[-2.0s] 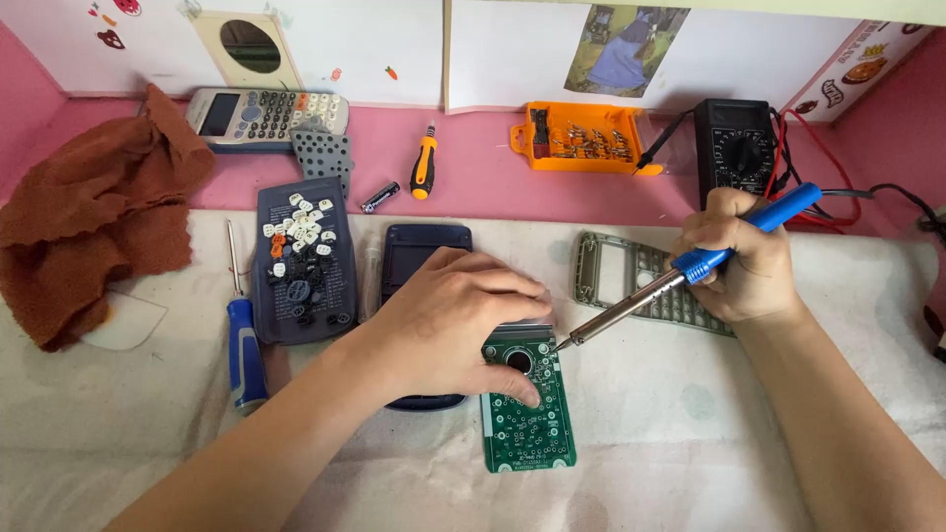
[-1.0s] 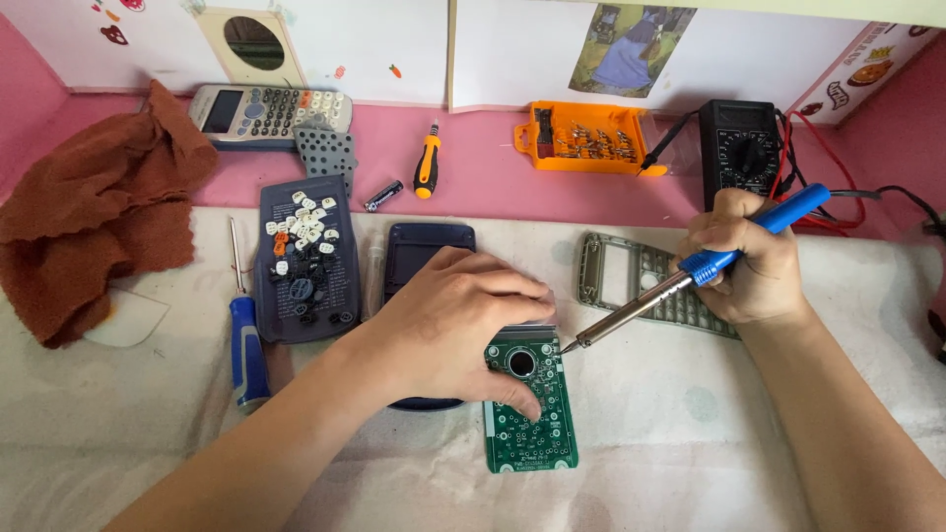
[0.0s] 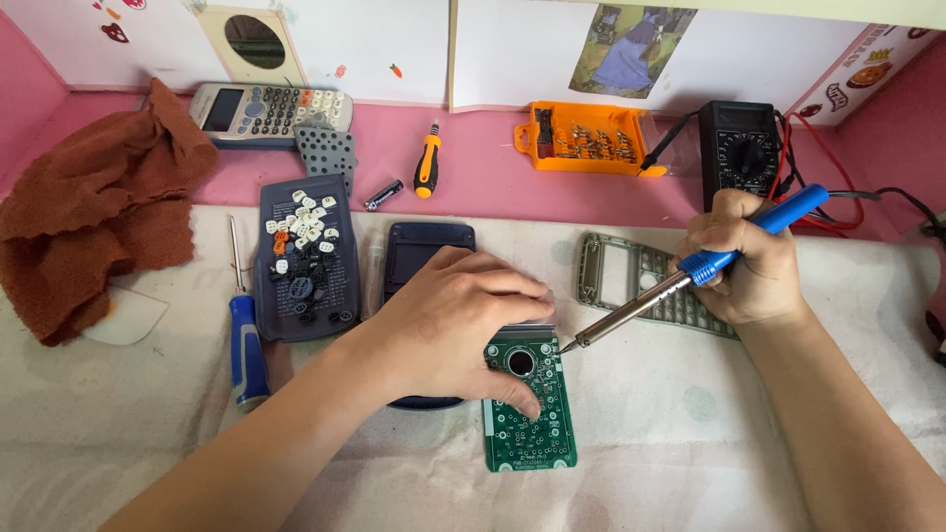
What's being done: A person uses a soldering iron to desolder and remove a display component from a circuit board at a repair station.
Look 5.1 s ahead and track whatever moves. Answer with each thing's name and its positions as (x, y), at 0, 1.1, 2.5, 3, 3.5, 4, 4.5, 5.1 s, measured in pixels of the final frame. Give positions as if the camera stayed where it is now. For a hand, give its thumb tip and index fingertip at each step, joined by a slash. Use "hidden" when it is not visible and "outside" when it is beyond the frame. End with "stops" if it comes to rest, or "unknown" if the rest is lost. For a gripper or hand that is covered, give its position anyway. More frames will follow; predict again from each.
blue-handled soldering iron: (698, 267) (699, 268) (739, 248) (700, 279) (654, 288) stops
left hand: (533, 422)/(549, 313) (533, 422)/(549, 313) (501, 455)/(550, 314) (515, 426)/(544, 296) (508, 445)/(544, 301) stops
right hand: (700, 241)/(740, 248) (700, 241)/(738, 250) (751, 218)/(783, 237) (718, 247)/(751, 251) (661, 255)/(706, 272) stops

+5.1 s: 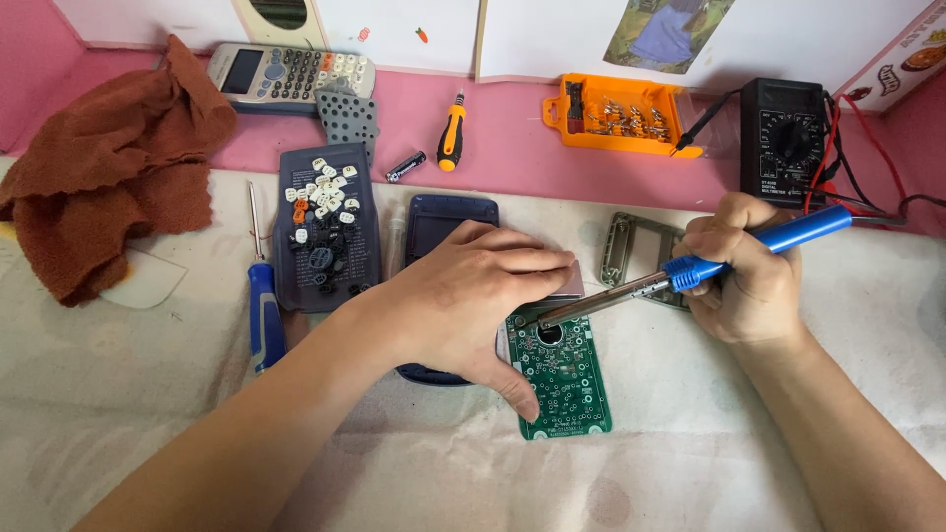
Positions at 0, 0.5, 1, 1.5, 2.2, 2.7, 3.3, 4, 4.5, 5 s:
left hand: (528, 423)/(567, 283) (531, 424)/(567, 283) (530, 424)/(566, 281) (530, 423)/(569, 280) (528, 430)/(581, 232) (527, 430)/(578, 235) stops

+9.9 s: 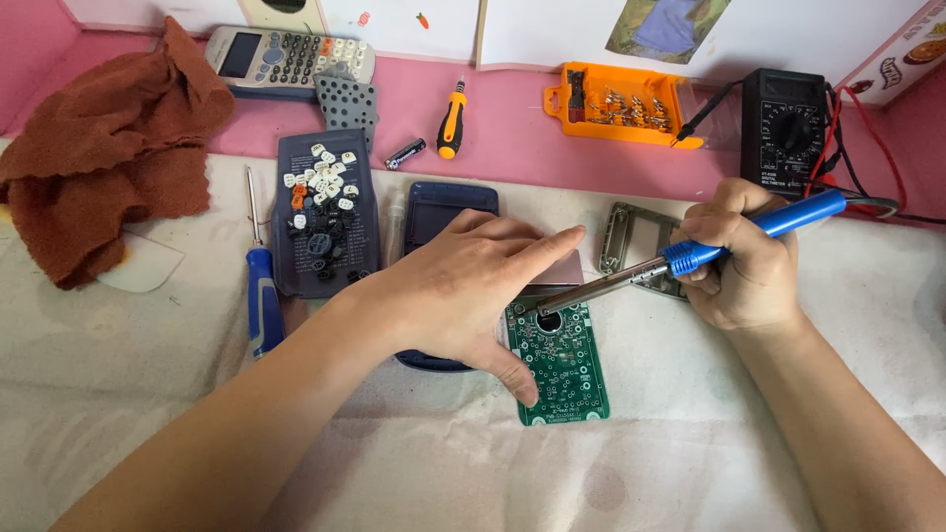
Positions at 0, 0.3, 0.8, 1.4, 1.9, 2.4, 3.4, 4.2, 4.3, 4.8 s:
blue-handled soldering iron: (683, 257) (684, 256) (684, 254) (680, 256) (683, 256) (684, 256) (681, 256) (844, 201) (836, 203) (798, 214)
right hand: (689, 224)/(735, 244) (689, 221)/(736, 243) (691, 221)/(737, 240) (689, 221)/(733, 243) (689, 221)/(737, 244) (688, 221)/(737, 242) (687, 222)/(734, 244) (867, 172)/(899, 196) (854, 175)/(886, 208) (811, 182)/(850, 208)

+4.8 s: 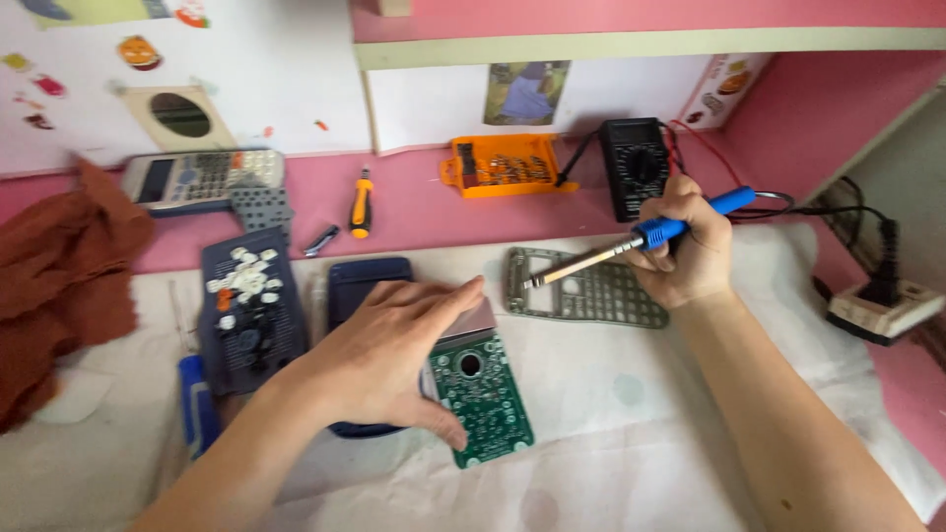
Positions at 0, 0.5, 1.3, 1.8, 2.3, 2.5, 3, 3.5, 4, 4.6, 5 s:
blue-handled soldering iron: (653, 233) (571, 285) (575, 289) (580, 285) (579, 287) (579, 288) (586, 301) (586, 299) (584, 301) stops
right hand: (655, 208)/(688, 223) (573, 257)/(607, 268) (580, 263)/(604, 275) (583, 253)/(607, 266) (582, 258)/(606, 270) (581, 257)/(608, 274) (593, 261)/(632, 277) (600, 264)/(629, 282) (600, 268)/(626, 279) (591, 275)/(621, 286) (594, 275)/(623, 285)

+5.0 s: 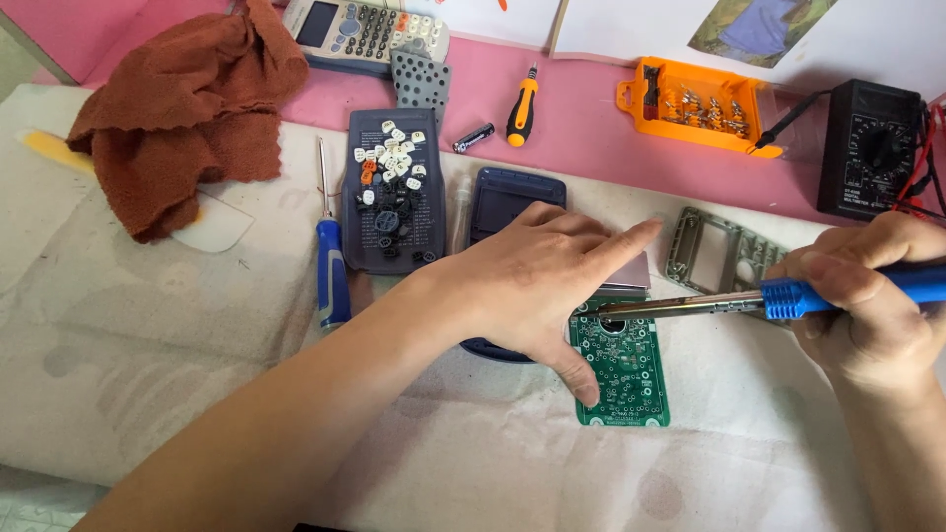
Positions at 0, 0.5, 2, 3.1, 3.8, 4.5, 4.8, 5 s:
blue-handled soldering iron: (778, 299) (778, 300) (781, 283) (778, 300) (777, 292) (772, 277) (751, 276) (748, 273)
left hand: (591, 415)/(658, 221) (591, 415)/(657, 224) (586, 416)/(654, 224) (588, 415)/(654, 222) (586, 410)/(659, 212) (588, 410)/(652, 207) (580, 406)/(660, 199) (586, 396)/(680, 199)
right hand: (814, 267)/(854, 290) (818, 268)/(861, 286) (817, 241)/(870, 274) (795, 277)/(831, 298) (794, 255)/(814, 281) (785, 248)/(813, 270) (755, 245)/(792, 276) (749, 243)/(777, 263)

